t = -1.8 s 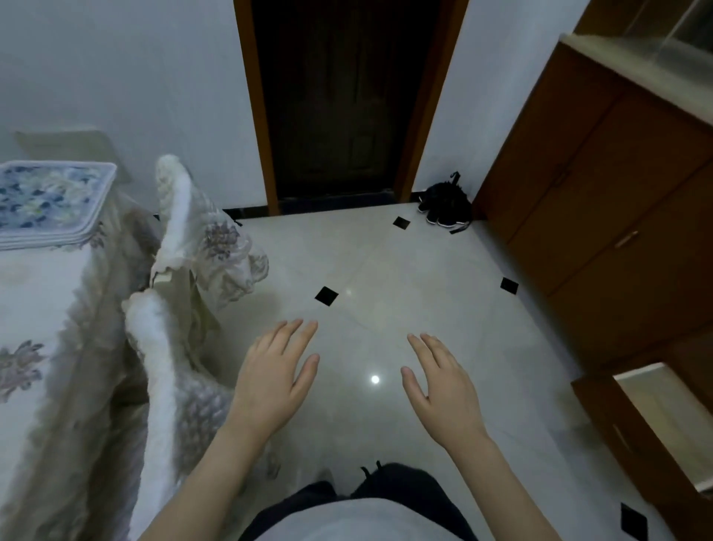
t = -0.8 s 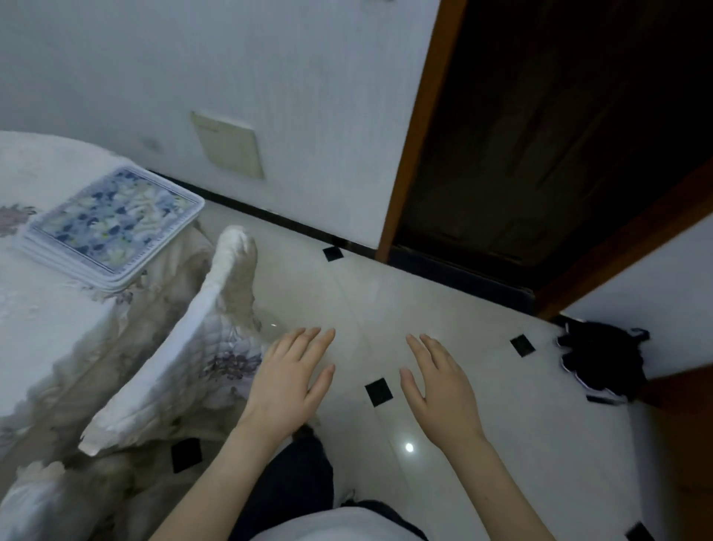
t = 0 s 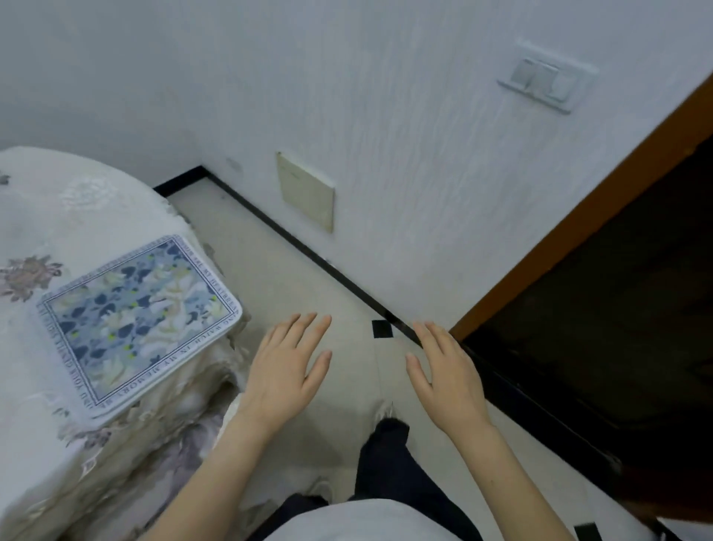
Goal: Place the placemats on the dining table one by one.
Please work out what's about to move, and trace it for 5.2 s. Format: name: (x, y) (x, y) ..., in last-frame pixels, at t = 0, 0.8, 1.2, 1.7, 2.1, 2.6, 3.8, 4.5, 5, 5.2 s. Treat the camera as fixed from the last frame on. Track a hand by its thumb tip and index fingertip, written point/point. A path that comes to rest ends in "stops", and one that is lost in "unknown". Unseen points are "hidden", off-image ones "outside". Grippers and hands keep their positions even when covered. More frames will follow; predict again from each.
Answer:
blue floral placemat: (139, 319) (139, 319) (139, 319) (139, 319) (139, 319) (146, 302) (135, 210) (140, 132) (71, 129) (32, 132)
left hand: (324, 349)/(324, 320) (275, 232)/(257, 228) (183, 226)/(162, 229) (123, 255)/(93, 271) (149, 319)/(118, 352) (167, 332)/(132, 346) (116, 244)/(80, 233) (126, 153)/(96, 147) (62, 152)/(26, 150) (27, 159)/outside
right hand: (411, 353)/(415, 321) (318, 197)/(304, 183) (216, 182)/(197, 177) (122, 210)/(90, 214) (106, 254)/(75, 264) (118, 262)/(95, 273) (158, 173)/(125, 163) (155, 103)/(128, 92) (77, 98)/(43, 88) (34, 98)/outside

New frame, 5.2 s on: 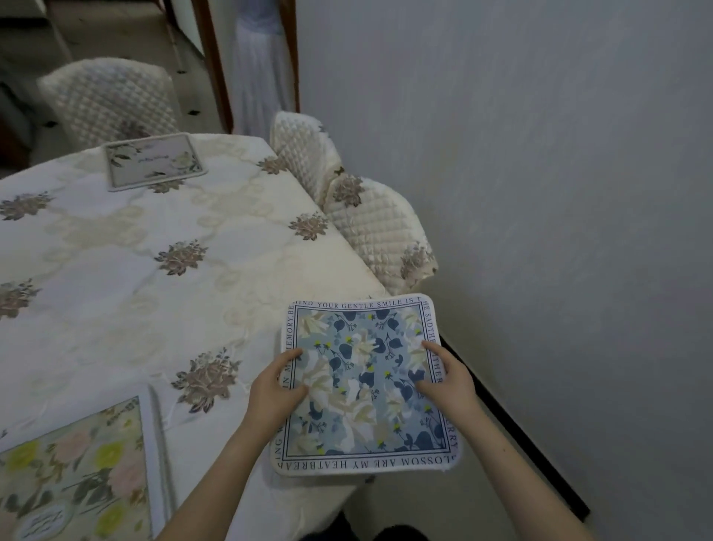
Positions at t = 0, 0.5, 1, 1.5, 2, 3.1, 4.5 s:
blue floral placemat: (363, 382) (334, 310) (322, 280) (320, 289) stops
left hand: (302, 386)/(302, 350) (285, 328)/(275, 301) (285, 299)/(273, 281) (294, 307)/(280, 299) (300, 266)/(289, 258) (314, 310)/(297, 298) (341, 480)/(296, 475)
right hand: (420, 381)/(423, 342) (377, 295)/(372, 268) (354, 263)/(348, 243) (351, 276)/(341, 265) (299, 257)/(293, 249) (334, 298)/(329, 280) (367, 395)/(335, 379)

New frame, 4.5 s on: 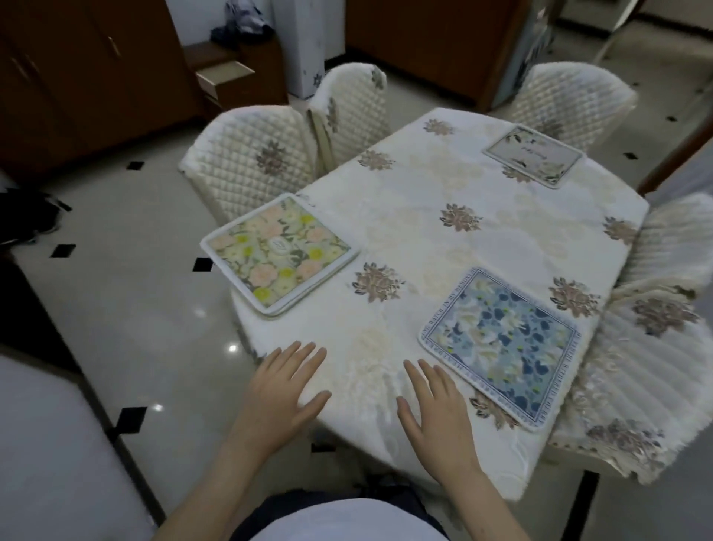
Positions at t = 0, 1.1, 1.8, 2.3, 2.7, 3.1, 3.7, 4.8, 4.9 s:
green and yellow floral placemat: (278, 248) (278, 248) (278, 248) (278, 248) (278, 248) (282, 254) (278, 253) (161, 129) (134, 127)
left hand: (327, 391)/(322, 355) (136, 285)/(148, 272) (215, 203)/(237, 204) (242, 220)/(262, 209) (242, 231)/(259, 211) (239, 222)/(257, 208) (233, 222)/(253, 210) (85, 103)/(89, 80) (56, 101)/(61, 81)
right hand: (402, 396)/(406, 363) (232, 298)/(253, 278) (255, 241)/(281, 238) (272, 254)/(292, 253) (284, 258)/(304, 258) (286, 262)/(305, 262) (284, 263)/(300, 247) (177, 119)/(178, 99) (148, 114)/(150, 96)

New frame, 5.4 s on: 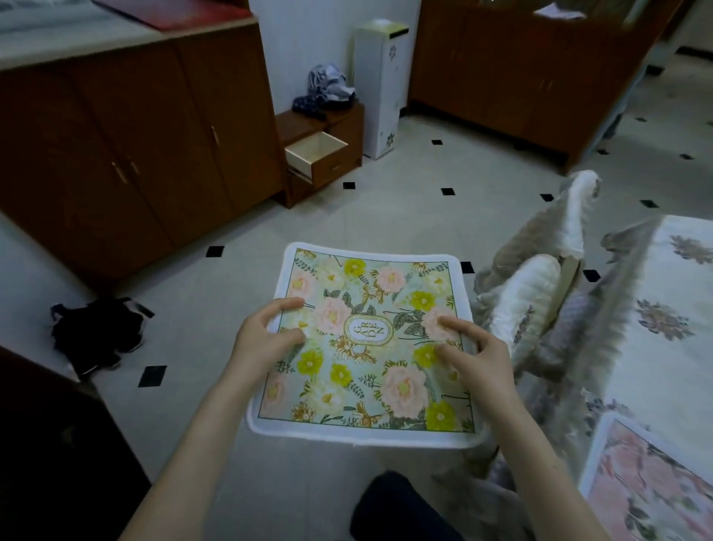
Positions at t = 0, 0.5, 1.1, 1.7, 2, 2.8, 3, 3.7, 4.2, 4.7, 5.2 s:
green and yellow floral placemat: (369, 334) (403, 226) (484, 181) (575, 188) (626, 203) (699, 290) (694, 303) (686, 318) stops
left hand: (302, 334)/(306, 300) (359, 203)/(366, 183) (453, 148)/(465, 136) (559, 142)/(578, 137) (619, 153)/(640, 150) (712, 237)/outside (708, 252)/outside (711, 263)/outside outside outside (685, 263)/(709, 275)
right hand: (439, 347)/(440, 318) (454, 233)/(461, 215) (518, 187)/(532, 173) (592, 184)/(615, 178) (643, 196)/(668, 193) (709, 274)/outside (705, 289)/outside (704, 295)/(710, 320) outside outside (684, 270)/(709, 287)

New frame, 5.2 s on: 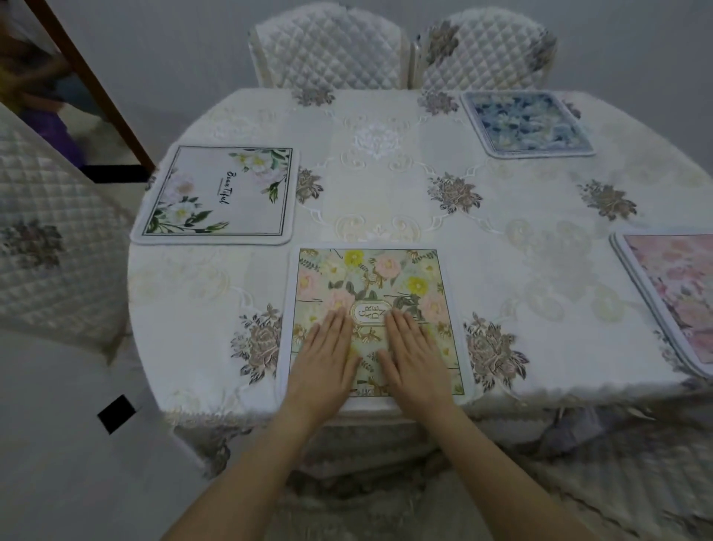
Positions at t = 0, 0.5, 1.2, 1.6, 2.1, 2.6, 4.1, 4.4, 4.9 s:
left hand: (357, 349)/(346, 313) (331, 335)/(326, 312) outside/(674, 517) outside unknown
right hand: (380, 348)/(391, 311) (433, 337)/(433, 311) outside unknown

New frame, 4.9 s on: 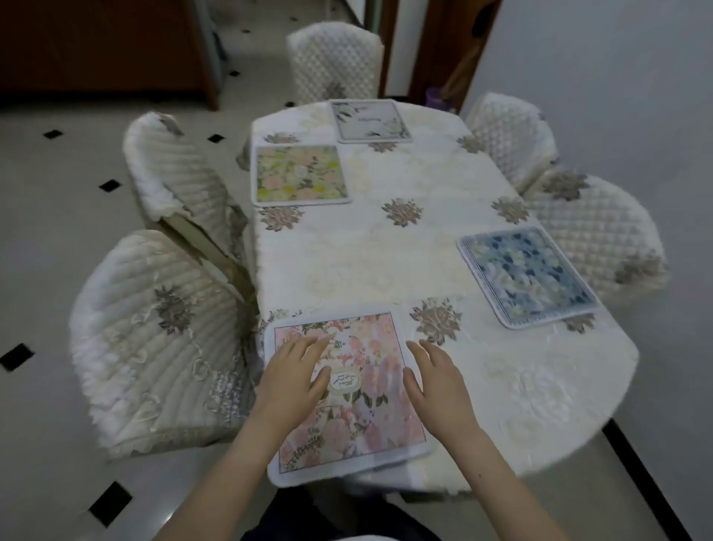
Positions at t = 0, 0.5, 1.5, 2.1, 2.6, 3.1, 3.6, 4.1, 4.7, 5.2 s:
pink floral placemat: (344, 385) (344, 385) (349, 387) (369, 340) (414, 298) (557, 377) outside outside outside outside
left hand: (328, 365)/(326, 343) (318, 392)/(293, 357) (307, 410)/(301, 374) (315, 349)/(321, 309) (340, 292)/(354, 247) (481, 370)/(499, 319) (680, 437)/(693, 388) outside outside outside/(709, 178)
right hand: (407, 366)/(409, 341) (395, 376)/(394, 353) (405, 404)/(397, 365) (427, 367)/(426, 325) (491, 336)/(502, 296) (672, 450)/(688, 395) outside outside outside outside

